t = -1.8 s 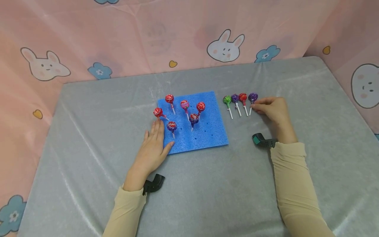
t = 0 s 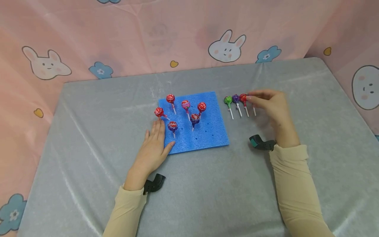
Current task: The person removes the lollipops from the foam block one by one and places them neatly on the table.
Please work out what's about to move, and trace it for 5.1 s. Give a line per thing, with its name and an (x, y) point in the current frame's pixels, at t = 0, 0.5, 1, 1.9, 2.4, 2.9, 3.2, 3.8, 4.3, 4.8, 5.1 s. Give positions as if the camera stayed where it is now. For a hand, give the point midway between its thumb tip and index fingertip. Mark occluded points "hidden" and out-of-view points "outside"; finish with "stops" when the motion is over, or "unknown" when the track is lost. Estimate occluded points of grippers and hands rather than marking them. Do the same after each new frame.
purple lollipop: (173, 128) (173, 128) (173, 128) (173, 128) (173, 130) (173, 132) (173, 129) (186, 115) (204, 104) (229, 92) (244, 86)
right hand: (251, 96) (224, 106) (208, 118) (179, 128) (178, 134) (178, 134) (179, 132) (190, 121) (208, 111) (229, 99) (246, 94)

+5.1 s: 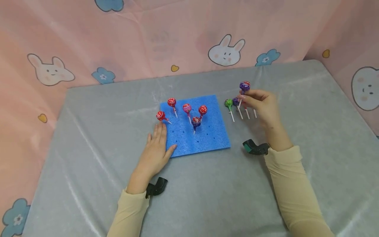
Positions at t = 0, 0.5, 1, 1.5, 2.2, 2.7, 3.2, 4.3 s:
purple lollipop: (244, 89) (259, 89) (261, 94) (264, 97) (262, 100) stops
right hand: (246, 96) (260, 96) (264, 99) (267, 102) (266, 104) (264, 104) (267, 106) (264, 99)

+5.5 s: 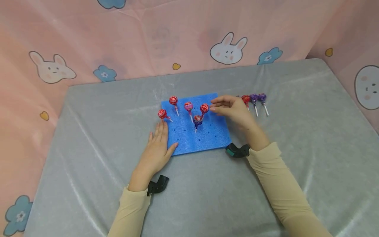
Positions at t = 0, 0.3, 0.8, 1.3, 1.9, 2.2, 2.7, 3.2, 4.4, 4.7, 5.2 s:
red lollipop: (204, 111) (204, 111) (204, 111) (206, 110) (213, 105) (226, 100) (238, 108) (242, 113) (241, 117) stops
right hand: (217, 106) (213, 111) (209, 116) (209, 115) (218, 112) (230, 109) (245, 115) (249, 120) (249, 123) (251, 121) (245, 115)

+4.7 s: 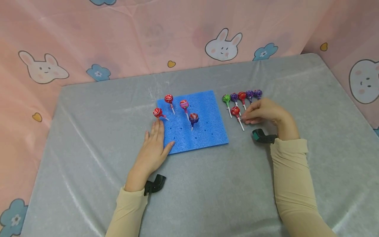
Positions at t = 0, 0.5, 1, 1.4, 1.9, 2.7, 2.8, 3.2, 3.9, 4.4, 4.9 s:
purple lollipop: (194, 120) (194, 120) (194, 120) (194, 120) (194, 120) (193, 121) (193, 121) (194, 120) (194, 118) (196, 116) (202, 110)
right hand: (247, 118) (241, 112) (220, 113) (211, 116) (204, 121) (199, 128) (199, 128) (198, 127) (199, 125) (200, 123) (205, 119)

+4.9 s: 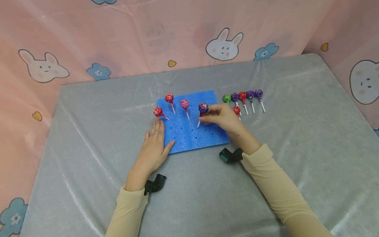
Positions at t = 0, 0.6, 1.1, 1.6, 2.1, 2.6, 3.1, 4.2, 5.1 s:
purple lollipop: (203, 110) (219, 105) (230, 104) (242, 106) (247, 110) (246, 111) stops
right hand: (206, 119) (224, 115) (234, 113) (248, 115) (253, 117) (252, 118) (252, 117) (251, 119) (247, 109)

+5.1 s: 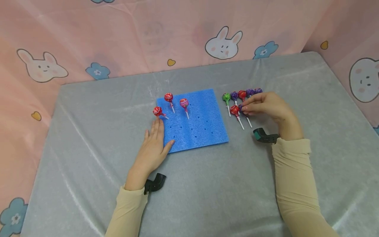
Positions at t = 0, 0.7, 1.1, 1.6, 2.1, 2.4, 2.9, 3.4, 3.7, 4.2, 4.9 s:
pink lollipop: (185, 106) (185, 106) (185, 106) (185, 106) (185, 106) (185, 106) (184, 106) (185, 107) (186, 104) (195, 96) (202, 91)
right hand: (247, 108) (223, 107) (217, 107) (202, 103) (195, 104) (192, 106) (191, 110) (191, 110) (192, 108) (200, 101) (208, 97)

